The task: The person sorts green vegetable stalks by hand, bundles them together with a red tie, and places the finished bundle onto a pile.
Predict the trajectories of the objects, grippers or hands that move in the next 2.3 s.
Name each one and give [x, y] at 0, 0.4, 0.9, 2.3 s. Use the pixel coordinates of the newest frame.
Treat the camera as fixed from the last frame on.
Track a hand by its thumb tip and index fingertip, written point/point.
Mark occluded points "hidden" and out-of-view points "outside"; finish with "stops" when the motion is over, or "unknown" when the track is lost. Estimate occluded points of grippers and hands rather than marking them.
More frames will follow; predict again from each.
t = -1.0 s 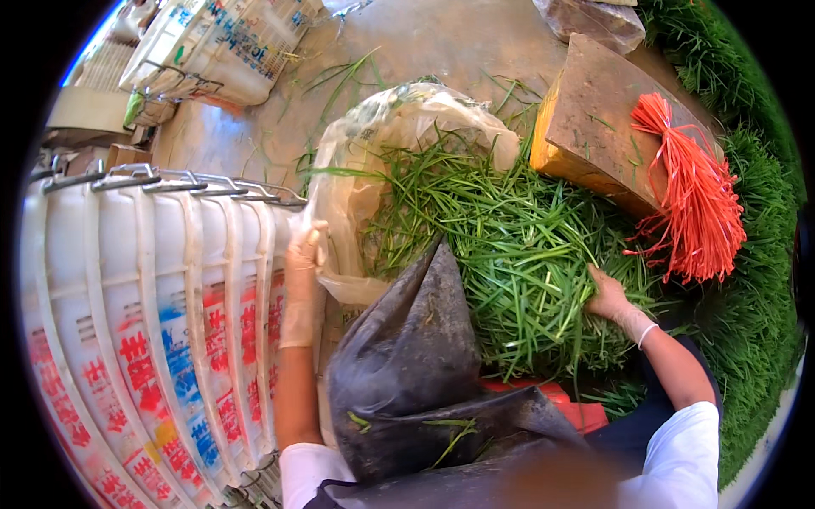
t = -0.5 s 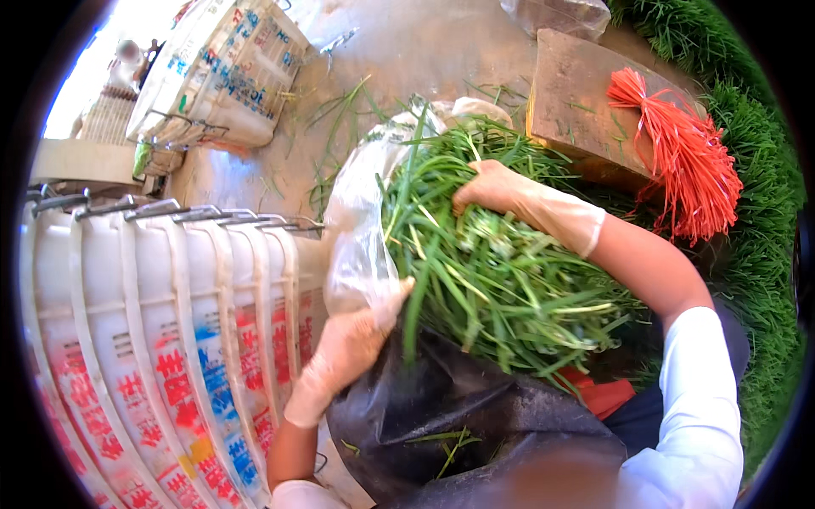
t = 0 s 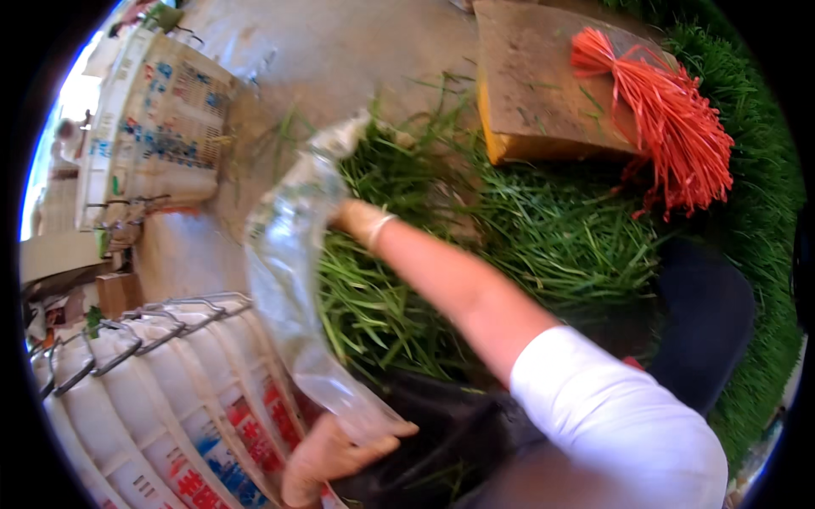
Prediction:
clear plastic bag: [293, 261] [261, 275] [245, 227] [369, 316]
bunch of loose green stalks: [376, 286] [365, 264] [365, 264] [441, 255]
left hand: [395, 449]/[402, 434] [343, 402]/[327, 373] [286, 359]/[270, 349] [482, 427]/[480, 426]
right hand: [302, 230]/[308, 201] [501, 299]/[521, 283] outside [427, 317]/[411, 291]

